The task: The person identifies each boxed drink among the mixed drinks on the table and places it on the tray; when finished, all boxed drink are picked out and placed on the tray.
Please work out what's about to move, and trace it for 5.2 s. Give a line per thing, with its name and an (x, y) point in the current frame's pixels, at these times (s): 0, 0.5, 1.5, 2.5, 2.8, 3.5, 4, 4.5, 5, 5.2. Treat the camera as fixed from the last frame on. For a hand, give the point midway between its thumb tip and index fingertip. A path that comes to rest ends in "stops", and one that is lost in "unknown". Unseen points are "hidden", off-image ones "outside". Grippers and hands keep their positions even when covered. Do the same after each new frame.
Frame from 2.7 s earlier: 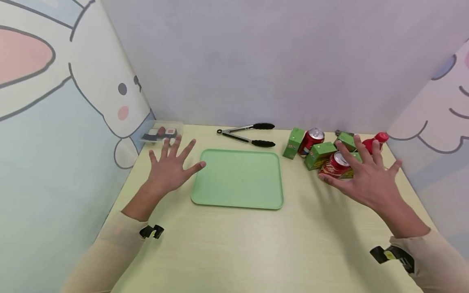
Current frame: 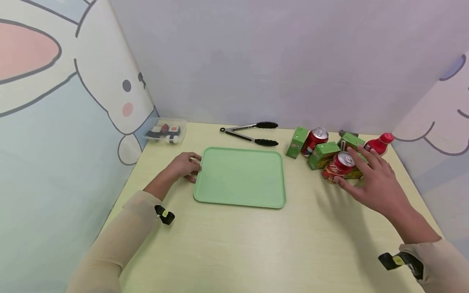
pale green and white drink carton: (386, 170) (386, 170) (386, 170) (373, 182) (374, 185) (374, 185) (373, 185) (379, 181) (382, 174) (382, 169)
right hand: (347, 166) (352, 166) (378, 172) (385, 181) (382, 185) (379, 183) (379, 183) (385, 179) (388, 171) (389, 167)

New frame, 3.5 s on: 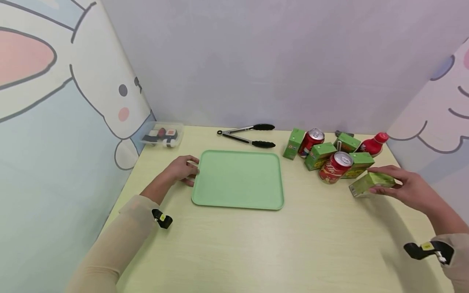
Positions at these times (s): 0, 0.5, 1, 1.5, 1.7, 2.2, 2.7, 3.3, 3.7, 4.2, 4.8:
pale green and white drink carton: (370, 184) (370, 184) (375, 180) (377, 173) (378, 168) (378, 159) (372, 152) (348, 145) (330, 142) (312, 144) (286, 144)
right hand: (375, 182) (376, 182) (381, 178) (384, 170) (384, 166) (386, 153) (377, 147) (353, 140) (335, 138) (312, 139) (282, 138)

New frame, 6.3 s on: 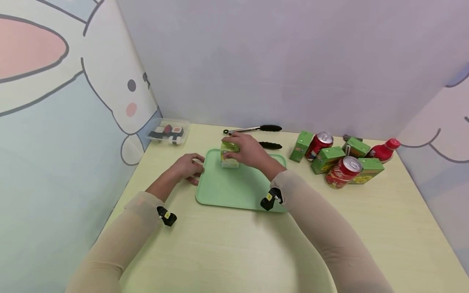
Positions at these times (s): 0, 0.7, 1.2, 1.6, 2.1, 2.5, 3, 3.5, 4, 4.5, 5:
right hand: (222, 150) (217, 151) (218, 150) (226, 148) (256, 140) (288, 138) (319, 140) (342, 144) (359, 150) (369, 157) (370, 164)

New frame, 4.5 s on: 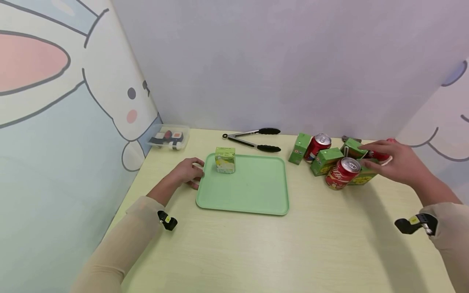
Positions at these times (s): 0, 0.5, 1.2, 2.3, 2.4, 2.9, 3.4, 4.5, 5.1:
green drink carton with yellow flowers: (365, 173) (365, 173) (365, 172) (367, 175) (367, 175) (368, 176) (367, 176) (381, 155) (365, 143)
right hand: (367, 158) (368, 165) (366, 169) (371, 172) (371, 171) (372, 171) (371, 170) (388, 148) (372, 134)

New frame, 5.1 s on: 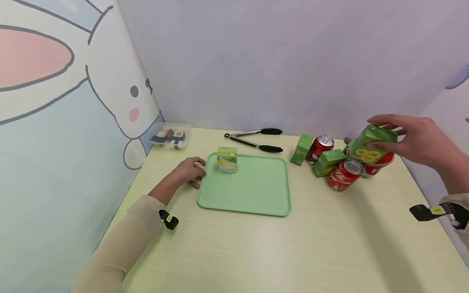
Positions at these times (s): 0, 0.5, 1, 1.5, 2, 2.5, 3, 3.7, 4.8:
green drink carton with yellow flowers: (372, 145) (336, 141) (305, 144) (287, 152) (269, 158) (257, 162) (253, 161) stops
right hand: (375, 135) (337, 131) (303, 135) (280, 145) (263, 151) (250, 153) (246, 151) stops

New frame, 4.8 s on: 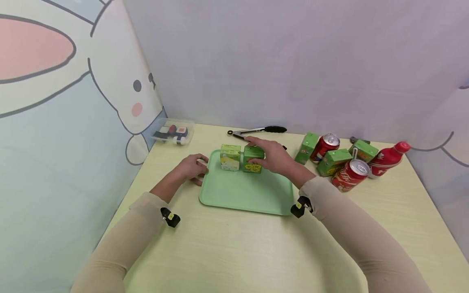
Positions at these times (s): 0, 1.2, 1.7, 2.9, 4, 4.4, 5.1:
right hand: (247, 151) (248, 152) (260, 145) (334, 130) (359, 146) stops

